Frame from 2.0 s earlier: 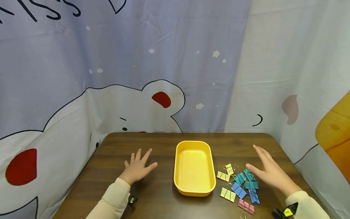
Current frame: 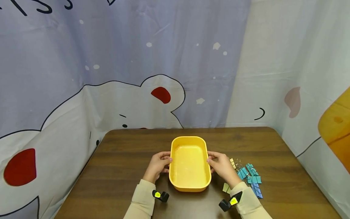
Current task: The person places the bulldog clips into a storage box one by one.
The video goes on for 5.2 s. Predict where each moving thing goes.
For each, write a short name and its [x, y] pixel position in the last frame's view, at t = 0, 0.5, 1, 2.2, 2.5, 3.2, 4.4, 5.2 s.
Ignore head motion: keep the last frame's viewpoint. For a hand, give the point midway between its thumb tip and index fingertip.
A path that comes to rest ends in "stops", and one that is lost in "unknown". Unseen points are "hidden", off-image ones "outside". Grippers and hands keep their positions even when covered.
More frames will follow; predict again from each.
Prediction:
yellow bulldog clip: [227, 188] [227, 188] [227, 188] [230, 190] [228, 187] [225, 178] [206, 162] [191, 165]
right hand: [206, 155] [208, 154] [220, 156] [229, 180] [229, 179] [224, 168] [207, 152] [191, 155]

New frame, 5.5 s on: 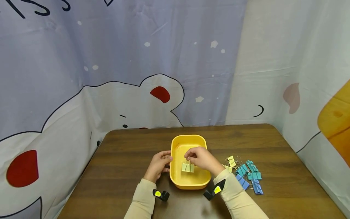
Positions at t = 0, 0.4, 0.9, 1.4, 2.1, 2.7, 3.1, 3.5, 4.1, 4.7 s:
yellow bulldog clip: [188, 168] [184, 175] [182, 180] stops
yellow bulldog clip: [228, 169] [228, 169] [228, 169] [228, 169] [228, 169] [228, 169] [224, 168] [223, 168] [220, 162] [212, 155]
right hand: [187, 158] [181, 164] [181, 168] [183, 165] [215, 144] [225, 153] [223, 157] [221, 157] [219, 151] [211, 144]

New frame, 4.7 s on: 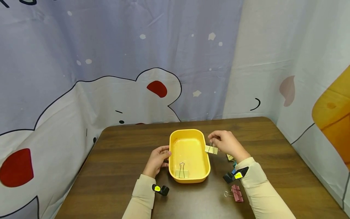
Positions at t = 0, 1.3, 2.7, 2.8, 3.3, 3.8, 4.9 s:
yellow bulldog clip: [211, 150] [184, 163] [182, 168] stops
right hand: [209, 139] [182, 152] [190, 146] [194, 143] [217, 135] [230, 141] [232, 145]

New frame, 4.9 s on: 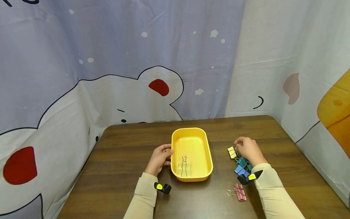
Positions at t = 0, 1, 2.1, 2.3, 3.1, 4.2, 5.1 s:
yellow bulldog clip: [232, 153] [223, 148] [197, 145] [191, 147] [185, 158] stops
right hand: [235, 144] [225, 137] [195, 135] [189, 136] [181, 149] [202, 139] [229, 177]

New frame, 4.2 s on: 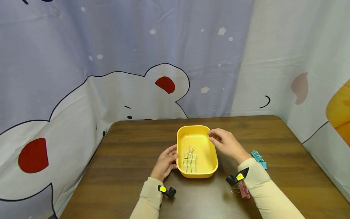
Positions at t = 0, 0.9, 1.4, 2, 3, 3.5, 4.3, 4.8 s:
pink bulldog clip: [244, 190] [244, 190] [244, 190] [242, 194] [224, 166] [207, 147] [194, 145] [192, 149]
right hand: [207, 137] [234, 175] [234, 183] [233, 186] [221, 157] [204, 137] [196, 136] [193, 141]

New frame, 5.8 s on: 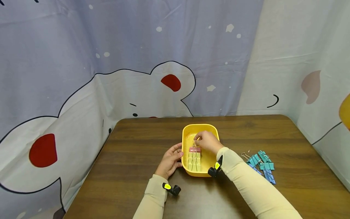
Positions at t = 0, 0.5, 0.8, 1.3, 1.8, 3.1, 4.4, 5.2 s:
teal bulldog clip: [267, 166] [267, 166] [267, 166] [267, 166] [267, 166] [269, 166] [265, 153] [234, 152]
right hand: [194, 141] [198, 136] [217, 129] [260, 138] [266, 156] [266, 153] [265, 140] [232, 139]

